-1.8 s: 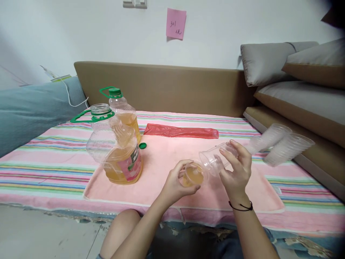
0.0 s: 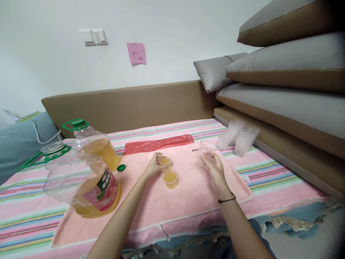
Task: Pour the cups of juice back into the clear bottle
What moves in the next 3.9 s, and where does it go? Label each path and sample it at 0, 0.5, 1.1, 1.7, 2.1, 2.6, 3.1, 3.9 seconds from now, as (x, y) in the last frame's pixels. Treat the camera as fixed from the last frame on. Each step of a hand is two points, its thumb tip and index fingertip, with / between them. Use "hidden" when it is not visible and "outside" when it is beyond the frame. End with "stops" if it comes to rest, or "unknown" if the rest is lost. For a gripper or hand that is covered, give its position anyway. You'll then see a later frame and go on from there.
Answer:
clear plastic cup: (207, 153) (206, 151) (223, 139) (221, 135) (221, 137) (222, 140) stops
left hand: (171, 166)/(163, 155) (174, 150)/(169, 140) (227, 135)/(212, 126) (232, 128)/(219, 117) (229, 127)/(218, 118) (231, 126)/(223, 118) (196, 139)/(202, 126) (104, 206)/(109, 200)
right hand: (202, 156)/(207, 153) (204, 155)/(208, 151) (234, 153)/(239, 148) (246, 150)/(247, 149) (243, 150)/(244, 149) (241, 150)/(242, 149) (206, 164)/(205, 159) (164, 187)/(169, 174)

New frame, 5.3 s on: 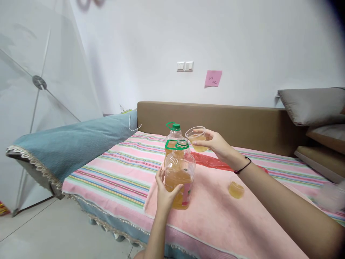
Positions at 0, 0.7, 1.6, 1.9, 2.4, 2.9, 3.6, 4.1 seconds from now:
clear plastic cup: (198, 139) (197, 138) (198, 136) (198, 135) (197, 134) (195, 132) (184, 132) (181, 136)
right hand: (192, 143)/(192, 133) (192, 143)/(191, 133) (192, 143)/(190, 133) (193, 143)/(189, 133) (192, 142)/(188, 134) (189, 141)/(188, 135) (186, 137)/(175, 130) (180, 134)/(171, 139)

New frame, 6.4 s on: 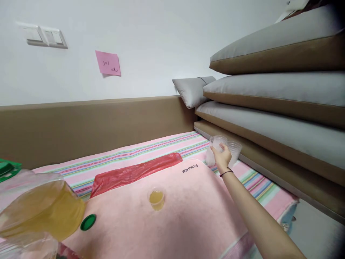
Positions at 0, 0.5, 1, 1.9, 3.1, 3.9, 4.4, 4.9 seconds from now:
clear plastic cup: (157, 199) (157, 199) (159, 199) (82, 202) (21, 215) (15, 212) (17, 209) (15, 209)
clear plastic cup: (217, 147) (211, 158) (211, 158) hidden hidden hidden hidden hidden
right hand: (211, 146)/(219, 143) (213, 158)/(223, 151) (158, 214)/(166, 188) outside/(55, 202) outside outside outside outside

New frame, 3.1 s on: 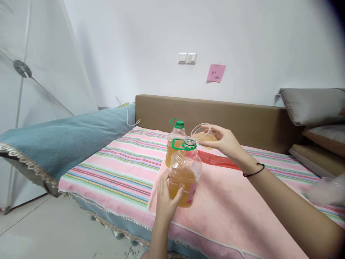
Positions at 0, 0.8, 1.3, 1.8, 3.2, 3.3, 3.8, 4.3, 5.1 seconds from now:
clear plastic cup: (204, 135) (203, 133) (204, 132) (204, 132) (204, 131) (204, 131) (201, 130) (195, 131) (192, 132)
right hand: (200, 142)/(200, 127) (199, 142)/(198, 126) (199, 142)/(198, 126) (200, 141)/(197, 125) (202, 140)/(196, 124) (202, 140)/(195, 125) (200, 137)/(189, 125) (196, 134)/(184, 128) (192, 129)/(179, 133)

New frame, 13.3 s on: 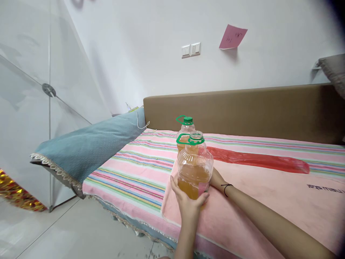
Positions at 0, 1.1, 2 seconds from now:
left hand: (204, 189)/(171, 177) (204, 194)/(179, 171) (200, 192)/(178, 171)
right hand: (199, 174)/(195, 174) (198, 139)/(188, 134) (188, 130)/(191, 134)

